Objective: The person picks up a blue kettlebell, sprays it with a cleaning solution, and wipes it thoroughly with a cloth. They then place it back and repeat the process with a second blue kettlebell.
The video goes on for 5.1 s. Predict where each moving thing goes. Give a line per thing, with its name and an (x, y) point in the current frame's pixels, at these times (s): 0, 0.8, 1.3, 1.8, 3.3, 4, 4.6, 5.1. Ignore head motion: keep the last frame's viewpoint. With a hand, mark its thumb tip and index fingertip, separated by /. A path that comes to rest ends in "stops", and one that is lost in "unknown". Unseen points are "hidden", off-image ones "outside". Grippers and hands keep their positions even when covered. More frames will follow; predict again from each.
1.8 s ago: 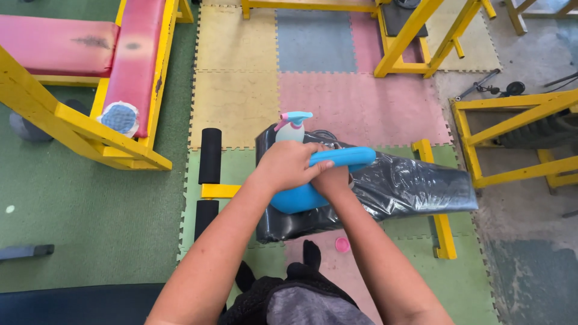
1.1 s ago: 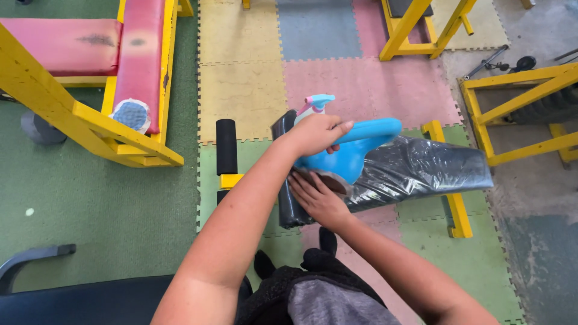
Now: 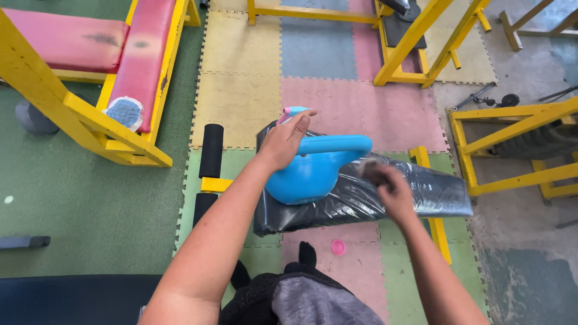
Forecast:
blue kettlebell: (307, 170) (307, 169) (304, 166) (313, 164) (295, 187) (268, 198) (284, 195) (279, 193)
brown cloth: (368, 170) (335, 122) (365, 136) (367, 142) (276, 163) (273, 168) (246, 158) (266, 166)
left hand: (306, 118)/(315, 114) (319, 137)/(311, 109) (315, 144)/(309, 116) (306, 143)/(299, 141) (233, 150)/(270, 136) (244, 158)/(235, 126) (290, 175)/(275, 151) (283, 180)/(277, 155)
right hand: (378, 190)/(371, 173) (337, 130)/(339, 125) (380, 129)/(363, 125) (381, 137)/(363, 130) (252, 172)/(258, 148) (288, 175)/(293, 151) (290, 160)/(296, 132) (291, 181)/(292, 137)

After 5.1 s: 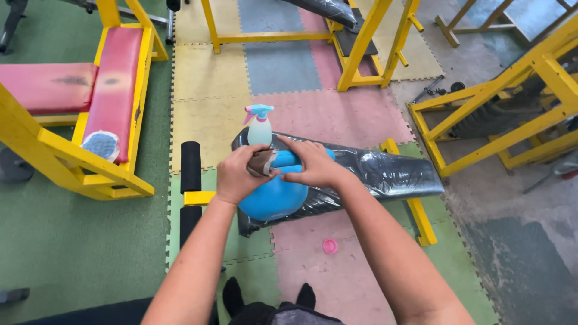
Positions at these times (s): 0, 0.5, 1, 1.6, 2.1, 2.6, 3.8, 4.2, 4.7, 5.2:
blue kettlebell: (275, 188) (281, 177) (274, 175) (277, 186) (269, 186) (268, 179) (275, 177) (275, 177) (287, 186) (288, 183)
brown cloth: (260, 162) (254, 178) (235, 177) (256, 169) (250, 185) (239, 201) (276, 192) (274, 196) (258, 204) (258, 219)
left hand: (277, 174)/(269, 150) (262, 182)/(244, 161) (230, 171)/(246, 171) (244, 164)/(260, 159) (250, 178)/(256, 178) (234, 197)/(241, 190) (287, 208)/(305, 196) (297, 210)/(303, 198) (247, 185)/(247, 177) (252, 185)/(260, 195)
right hand: (284, 175)/(280, 135) (293, 167)/(285, 149) (290, 161)/(287, 143) (269, 178)/(269, 157) (270, 182)/(269, 164) (268, 172)/(270, 154) (274, 166)/(272, 146) (274, 171)/(269, 154) (282, 174)/(282, 158) (288, 178)/(284, 160)

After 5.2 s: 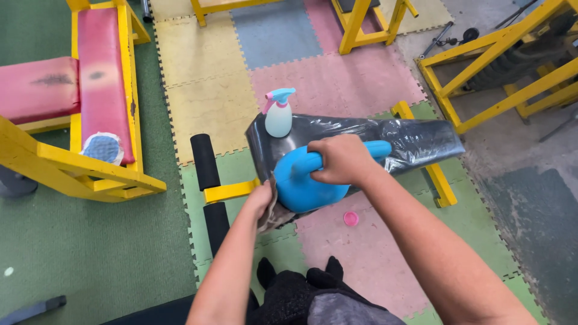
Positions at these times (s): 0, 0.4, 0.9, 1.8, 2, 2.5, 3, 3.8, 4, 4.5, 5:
blue kettlebell: (313, 177) (317, 183) (326, 193) (330, 198) (334, 197) (332, 193) (339, 182) (324, 173) (326, 174) (332, 172) (332, 169)
brown cloth: (274, 209) (296, 143) (343, 157) (359, 171) (377, 168) (377, 162) (381, 161) (361, 152) (387, 148) (362, 150) (349, 160)
left hand: (267, 175)/(274, 185) (276, 126)/(281, 110) (351, 173)/(324, 129) (341, 166)/(307, 129) (340, 165)/(314, 131) (318, 151)/(305, 127) (321, 159)/(315, 135) (349, 161)/(335, 137) (341, 162)/(331, 147) stops
right hand: (315, 173)/(311, 154) (320, 154)/(307, 122) (349, 125)/(331, 110) (372, 145)/(376, 120) (342, 164)/(339, 147) (337, 171)/(347, 158) (382, 143)/(379, 149) (357, 123)/(353, 131) (354, 129)/(356, 131) (370, 134)/(362, 139) (350, 146)/(341, 144)

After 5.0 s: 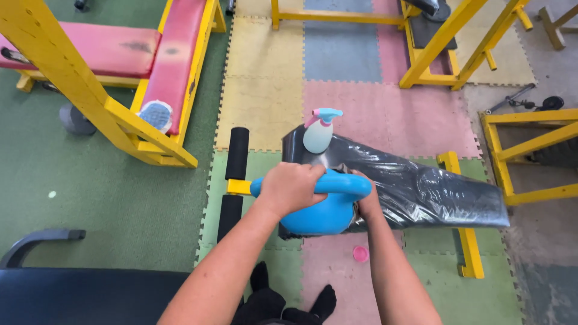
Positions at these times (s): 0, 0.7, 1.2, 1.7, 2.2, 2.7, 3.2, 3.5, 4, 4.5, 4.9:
blue kettlebell: (316, 203) (325, 214) (312, 221) (312, 229) (318, 221) (316, 224) (316, 221) (318, 213) (314, 220) (285, 235) (253, 256)
brown cloth: (352, 190) (344, 236) (321, 239) (383, 203) (341, 230) (344, 233) (357, 222) (357, 212) (347, 239) (337, 264) (289, 226)
left hand: (324, 193)/(317, 178) (332, 199)/(323, 182) (342, 213)/(323, 194) (335, 196)/(331, 185) (336, 199)/(328, 190) (325, 203)/(312, 192) (324, 202)/(310, 192) (324, 198)/(313, 188) (320, 202)/(309, 191) (289, 205)/(292, 190) (247, 199)/(256, 184)
right hand: (354, 175)/(346, 172) (368, 213)/(352, 203) (344, 229)/(318, 220) (396, 202)/(403, 181) (319, 250)/(329, 218) (336, 256)/(337, 226) (367, 203)/(351, 193) (355, 181)/(343, 175) (363, 210)/(349, 207) (360, 234)/(344, 228) (267, 261)/(250, 215)

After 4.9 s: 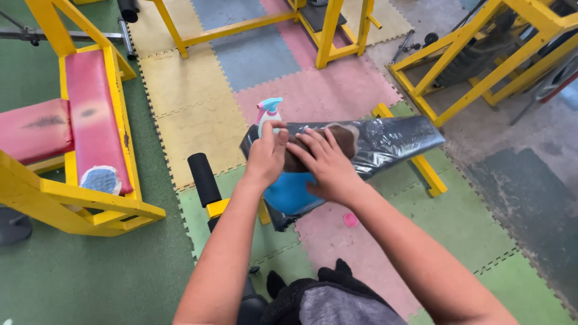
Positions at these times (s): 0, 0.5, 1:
blue kettlebell: (295, 183) (297, 190) (304, 159)
brown cloth: (323, 147) (312, 161) (320, 129)
left hand: (286, 130)/(283, 125) (285, 132)/(280, 129) (268, 121)/(270, 120)
right hand: (307, 185)/(290, 144) (303, 177)/(296, 165) (302, 149)/(300, 136)

